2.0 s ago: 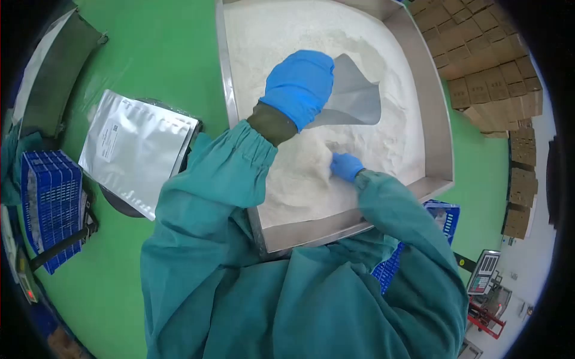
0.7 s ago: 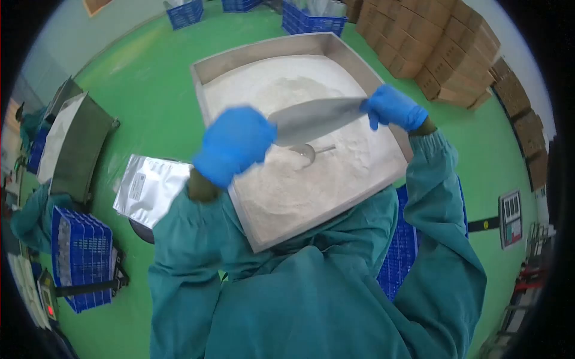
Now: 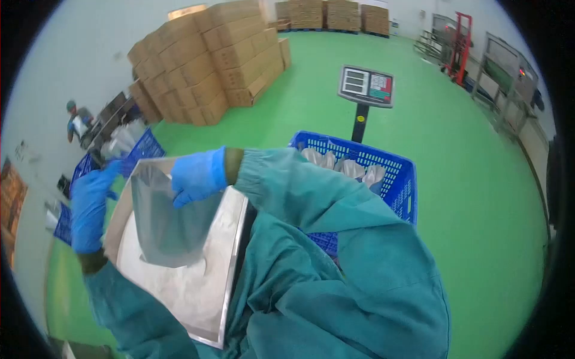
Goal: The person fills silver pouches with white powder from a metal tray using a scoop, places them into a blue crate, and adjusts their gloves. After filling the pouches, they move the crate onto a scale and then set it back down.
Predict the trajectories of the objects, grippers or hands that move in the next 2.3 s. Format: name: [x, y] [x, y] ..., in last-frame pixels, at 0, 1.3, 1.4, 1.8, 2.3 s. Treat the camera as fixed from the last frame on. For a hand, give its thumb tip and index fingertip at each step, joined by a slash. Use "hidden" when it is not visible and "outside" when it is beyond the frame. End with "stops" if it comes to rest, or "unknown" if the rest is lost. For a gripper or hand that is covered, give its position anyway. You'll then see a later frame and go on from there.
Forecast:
silver foil pouch: [172, 218] [388, 191] [390, 193] [394, 198] [396, 201]
left hand: [114, 184]/[119, 185] [261, 164]/[253, 165] [281, 160]/[271, 154] [290, 163]/[281, 161] [289, 164]/[281, 162]
right hand: [181, 207]/[188, 197] [403, 193]/[396, 203] [398, 200]/[390, 210] [395, 203]/[387, 211] [393, 203]/[387, 211]

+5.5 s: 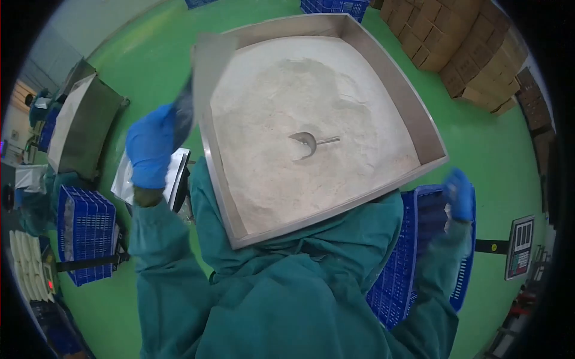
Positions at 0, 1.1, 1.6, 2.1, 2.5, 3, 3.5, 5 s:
metal scoop: [306, 144] [278, 161] [294, 122] [312, 161] [325, 126] [354, 105] [337, 144] hidden
silver foil pouch: [202, 83] [184, 83] [204, 128] [221, 107] [217, 102] [226, 96] [215, 97] [375, 199]
left hand: [169, 114]/[169, 106] [203, 87]/[202, 86] [272, 112]/[271, 110] [247, 92]/[245, 98] [242, 86]/[244, 88] [253, 83]/[253, 87] [246, 79]/[245, 84] [265, 89]/[266, 82]
right hand: [450, 178]/[445, 172] [302, 165]/[299, 158] [325, 111]/[333, 107] [321, 160]/[327, 161] [342, 111]/[349, 120] [362, 101]/[368, 102] [342, 123]/[345, 130] [409, 79]/[413, 84]

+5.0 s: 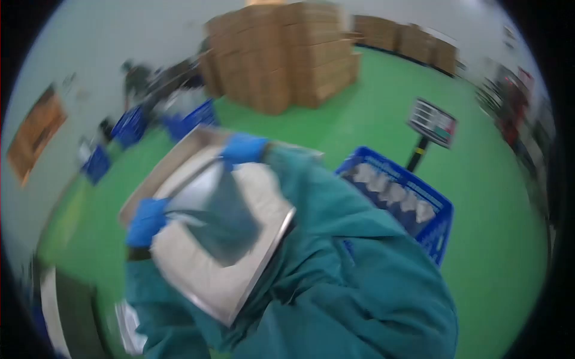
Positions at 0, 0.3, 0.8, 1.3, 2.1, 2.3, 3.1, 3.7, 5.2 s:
silver foil pouch: [214, 214] [214, 198] [239, 207] [327, 162] [420, 238] [429, 231] [432, 210] hidden hidden
silver foil pouch: [130, 328] [130, 328] [130, 328] [130, 328] [130, 328] [130, 328] [139, 323] [145, 319] [152, 217]
left hand: [167, 212]/[166, 209] [181, 244]/[177, 249] [185, 200]/[188, 199] [169, 168]/[170, 170] [189, 199]/[190, 197] [170, 205]/[170, 202] [282, 196]/[266, 178] [169, 336]/[167, 339] [165, 239]/[159, 229]
right hand: [227, 151]/[232, 151] [238, 183]/[241, 182] [251, 165]/[262, 155] [333, 135]/[344, 133] [432, 220]/[434, 224] [442, 213]/[444, 215] [344, 180]/[335, 185] [246, 198]/[250, 205] [245, 225]/[243, 222]

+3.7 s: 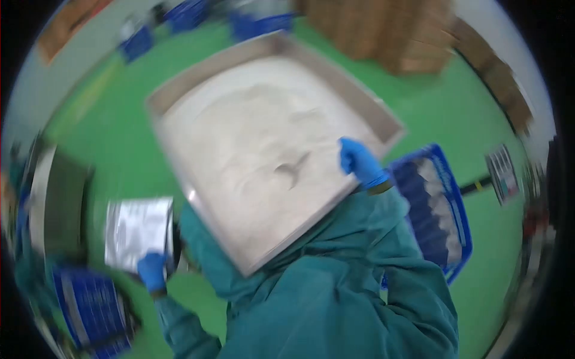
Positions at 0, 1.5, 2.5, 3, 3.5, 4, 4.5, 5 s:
metal scoop: [290, 171] [301, 175] [291, 186] [268, 115] [292, 190] [273, 114] [285, 170] [285, 170]
silver foil pouch: [139, 233] [228, 104] [248, 141] [249, 151] [243, 142] [241, 154] [231, 146] [275, 161]
left hand: [162, 261]/[160, 264] [205, 147]/[202, 132] [210, 125]/[208, 129] [218, 123]/[216, 127] [210, 127]/[208, 131] [212, 125]/[212, 129] [199, 153]/[194, 150] [239, 208]/[229, 214]
right hand: [343, 141]/[344, 153] [309, 165]/[306, 159] [294, 170]/[299, 171] [250, 103]/[263, 96] [288, 178]/[292, 178] [247, 97]/[262, 92] [243, 114]/[257, 119] [346, 161]/[344, 166]

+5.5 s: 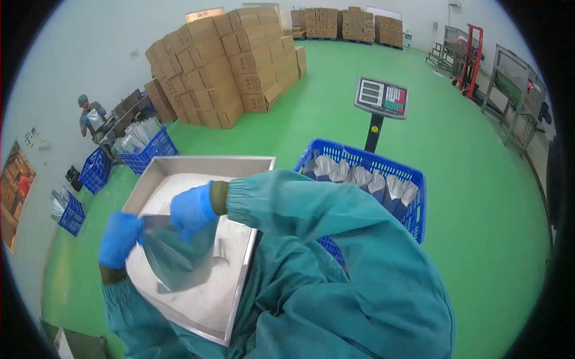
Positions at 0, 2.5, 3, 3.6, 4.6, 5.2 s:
metal scoop: [218, 258] [218, 258] [218, 258] [218, 258] [158, 204] [220, 264]
silver foil pouch: [178, 253] [293, 196] [293, 196] [293, 196] hidden hidden
silver foil pouch: [150, 356] [150, 356] [150, 356] [157, 352] [132, 276] [140, 255]
left hand: [142, 226]/[140, 232] outside [171, 356]/outside [135, 355]/outside [118, 294]/[113, 285] [137, 277]/[128, 272]
right hand: [186, 236]/[190, 221] [219, 238]/[224, 243] [227, 222]/[236, 227] [299, 188]/[301, 189] [163, 196]/[159, 194] [216, 253]/[218, 251]

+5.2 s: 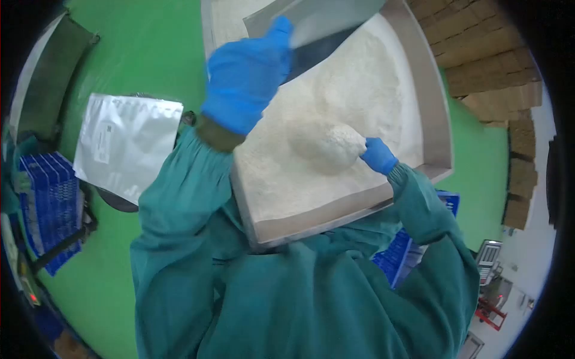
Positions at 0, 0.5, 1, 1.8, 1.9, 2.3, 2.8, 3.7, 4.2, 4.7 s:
metal scoop: [337, 147] [381, 107] [333, 141] [402, 108] [357, 133] [383, 139] [420, 87] [340, 128] stops
silver foil pouch: [314, 31] [351, 117] [330, 91] [330, 86] [330, 85] [321, 82] [323, 82] [374, 195] [461, 191] [439, 258]
left hand: [282, 54]/[280, 27] [360, 89]/[352, 88] [312, 53]/[305, 58] [312, 53]/[307, 55] [310, 54]/[305, 59] [308, 40]/[302, 45] [307, 43]/[299, 51] [365, 267]/[355, 268] unknown
right hand: [358, 149]/[358, 145] [396, 116]/[406, 105] [336, 149]/[339, 148] [431, 109]/[436, 114] [371, 128]/[374, 127] [426, 138]/[423, 144] [465, 97]/[469, 97] [450, 222]/[440, 235] [497, 275]/[496, 262] [462, 250]/[461, 252]

